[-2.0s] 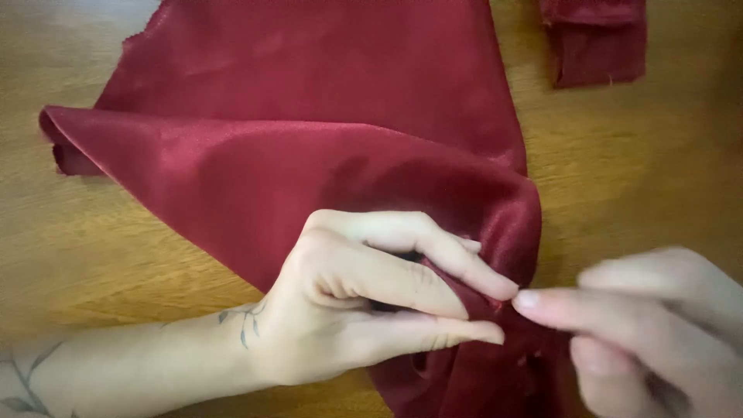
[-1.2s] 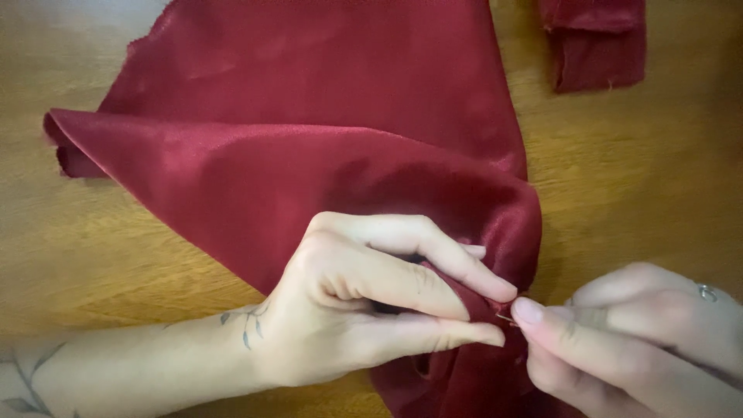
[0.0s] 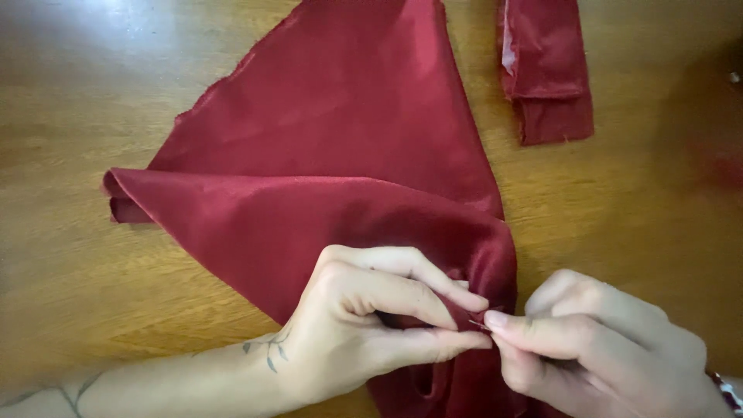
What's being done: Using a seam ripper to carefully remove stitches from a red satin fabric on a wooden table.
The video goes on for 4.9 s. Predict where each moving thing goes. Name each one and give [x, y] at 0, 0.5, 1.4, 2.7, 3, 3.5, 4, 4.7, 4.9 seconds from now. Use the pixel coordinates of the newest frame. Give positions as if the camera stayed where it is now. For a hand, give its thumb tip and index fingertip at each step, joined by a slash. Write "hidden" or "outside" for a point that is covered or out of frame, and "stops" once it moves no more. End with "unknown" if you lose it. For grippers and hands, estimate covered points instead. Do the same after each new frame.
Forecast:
large red satin fabric: [352, 200] [351, 202] [351, 202] [368, 199] [377, 199] [373, 202] stops
green seam ripper: [546, 354] [547, 343] hidden outside outside [644, 357] [639, 334] [625, 315] [647, 301]
left hand: [471, 346]/[467, 336] [469, 339]/[475, 320] [475, 345]/[461, 337] [488, 353]/[469, 342] [496, 352]/[474, 346] [490, 356]/[479, 345] [490, 368]/[488, 355] [477, 330]/[455, 322] [462, 324]/[433, 319]
right hand: [490, 326]/[494, 326] [490, 319]/[492, 313] [506, 349]/[517, 295] [734, 108]/[703, 120] [722, 133]/outside [521, 383]/[509, 310] [524, 322]/[523, 328] [526, 349]/[562, 345] [557, 306]/[553, 324]

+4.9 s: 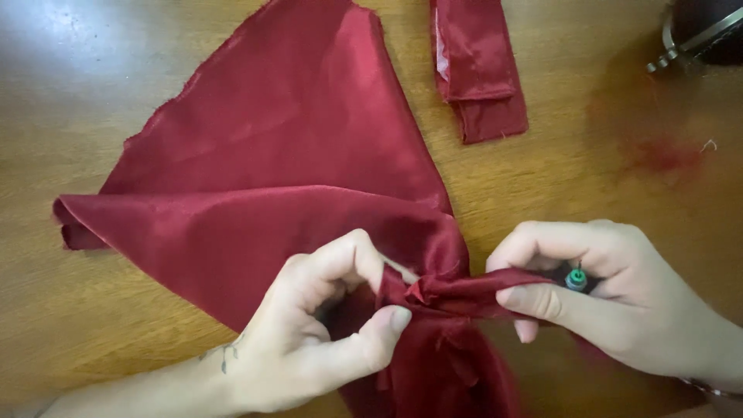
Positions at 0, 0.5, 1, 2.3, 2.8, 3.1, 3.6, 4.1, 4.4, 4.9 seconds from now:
large red satin fabric: [319, 211] [315, 212] [315, 213] [299, 196] [297, 197] [297, 198] stops
green seam ripper: [576, 279] [574, 301] hidden hidden hidden hidden [458, 315] [487, 321] [470, 307] [470, 310]
left hand: [406, 316]/[379, 313] [464, 369]/[438, 267] [460, 386]/[466, 351] [422, 330]/[430, 299] [417, 333]/[429, 296] [417, 330]/[428, 298] [421, 334]/[428, 298] [433, 328]/[437, 299] [428, 325]/[437, 289] [423, 331]/[437, 286]
right hand: [500, 291]/[500, 309] [488, 328]/[480, 318] [500, 332]/[486, 308] unknown

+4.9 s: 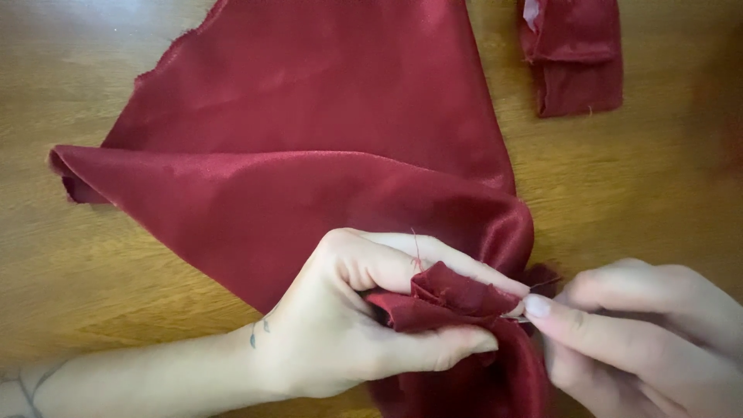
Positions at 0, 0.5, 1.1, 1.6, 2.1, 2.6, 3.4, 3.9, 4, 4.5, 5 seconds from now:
green seam ripper: [528, 320] [526, 318] [524, 323] [638, 305] [584, 345] [634, 316] [523, 311] [522, 312] [521, 313] [520, 313] [618, 295]
left hand: [490, 353]/[513, 301] [490, 351]/[512, 301] [491, 353]/[512, 307] [491, 349]/[516, 307] [517, 395]/[517, 342] [488, 329]/[509, 303] [482, 329]/[513, 282] [484, 333]/[513, 285] [484, 334]/[513, 285] [489, 341]/[515, 289] [485, 338]/[514, 295]
right hand: [545, 319]/[534, 303] [539, 316]/[532, 301] [538, 326]/[535, 318] [556, 325]/[554, 258] [500, 337]/[495, 296] [541, 314]/[514, 283] [530, 319]/[526, 296] [526, 319]/[525, 300] [524, 319]/[525, 300] [529, 330]/[525, 305] [611, 310]/[577, 261]

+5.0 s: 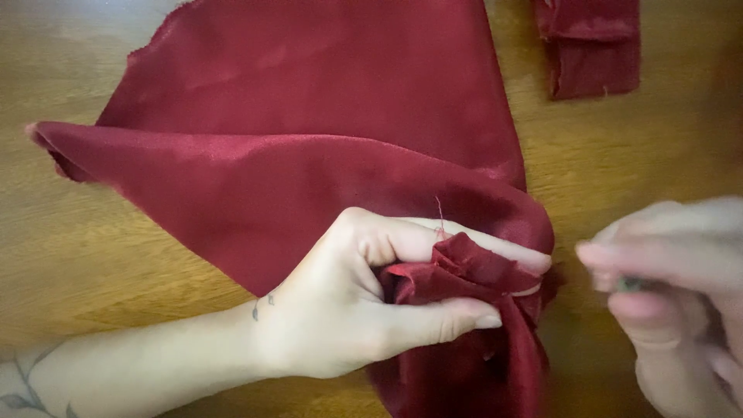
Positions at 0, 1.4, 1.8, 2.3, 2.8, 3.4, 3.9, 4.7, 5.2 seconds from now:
large red satin fabric: [351, 164] [356, 172] [348, 176] [354, 181] [355, 181] [363, 184] [369, 197] stops
green seam ripper: [632, 283] outside outside [653, 367] outside outside [650, 358] [678, 301] [734, 321]
left hand: [495, 327]/[525, 283] [511, 395]/[515, 355] [507, 389]/[531, 365] [510, 379]/[520, 363] [513, 369]/[538, 340] [528, 347]/[556, 312] [544, 379]/[553, 291] [515, 388]/[560, 374] [527, 341]/[586, 293]
right hand: [624, 299]/[589, 250] [580, 353]/[593, 302] outside/[569, 370] [584, 321]/[567, 353] [647, 374]/[608, 341] [580, 375]/[579, 361] [562, 339]/[564, 297] [623, 322]/[586, 321] [618, 351]/[627, 363]

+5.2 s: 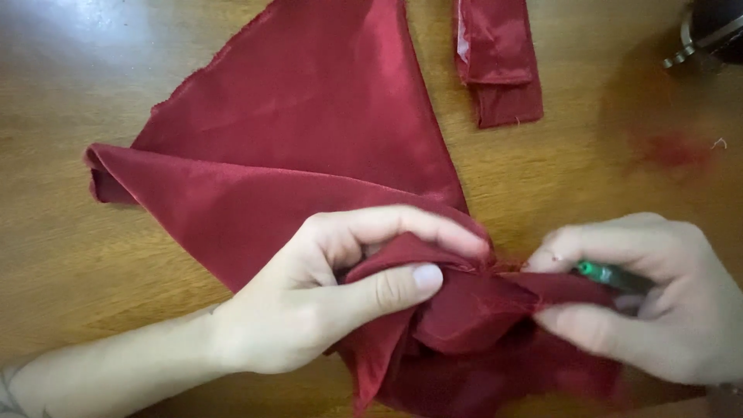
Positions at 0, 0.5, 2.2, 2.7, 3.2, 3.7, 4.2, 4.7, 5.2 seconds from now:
large red satin fabric: [331, 200] [330, 194] [311, 177] [313, 180] [315, 184] [304, 191] [296, 214] [319, 202] [327, 202]
green seam ripper: [600, 273] [524, 262] [491, 320] [485, 317] [532, 313] [585, 308] outside outside outside
left hand: [435, 280]/[476, 248] [450, 360]/[467, 330] [434, 283]/[447, 242] [439, 288]/[449, 246] [435, 294]/[447, 233] [426, 300]/[442, 252] outside/[467, 339] outside/[491, 372] outside/[489, 381]
right hand: [529, 307]/[538, 317] [478, 283]/[472, 272] [526, 352]/[494, 286] [515, 341]/[485, 291] [554, 334]/[616, 362] [609, 344]/[601, 309] outside outside outside

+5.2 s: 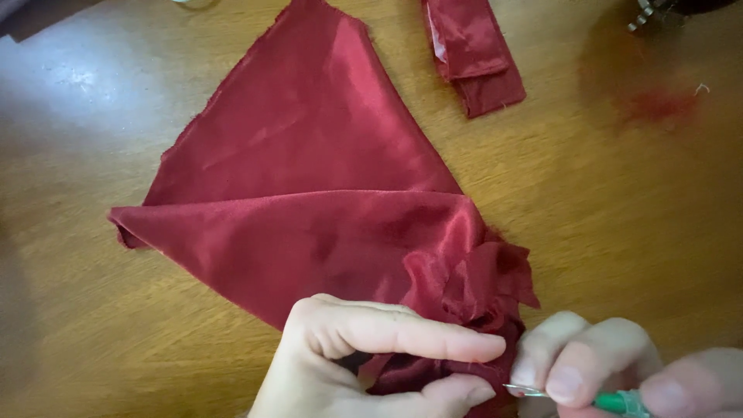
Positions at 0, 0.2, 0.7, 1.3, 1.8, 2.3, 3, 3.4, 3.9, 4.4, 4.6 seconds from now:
large red satin fabric: [334, 209] [335, 211] [336, 211] [336, 217] [332, 225] [320, 239] [322, 236] [322, 232] [323, 235] stops
green seam ripper: [621, 403] [621, 402] [614, 405] [608, 396] [599, 391] [646, 413] outside [625, 398] outside outside outside
left hand: [486, 390]/[504, 339] [490, 388]/[506, 341] [487, 388]/[501, 341] [486, 390]/[506, 341] [484, 393]/[499, 344] [473, 400]/[489, 341] [479, 401]/[501, 361] [470, 377]/[479, 327] [483, 401]/[496, 368] [486, 413]/[492, 367] [483, 413]/[489, 371]
right hand: outside/[664, 407] outside/[663, 408] outside/[657, 409] [587, 416]/[641, 401] outside/[621, 387] outside outside outside/[656, 393] outside outside outside

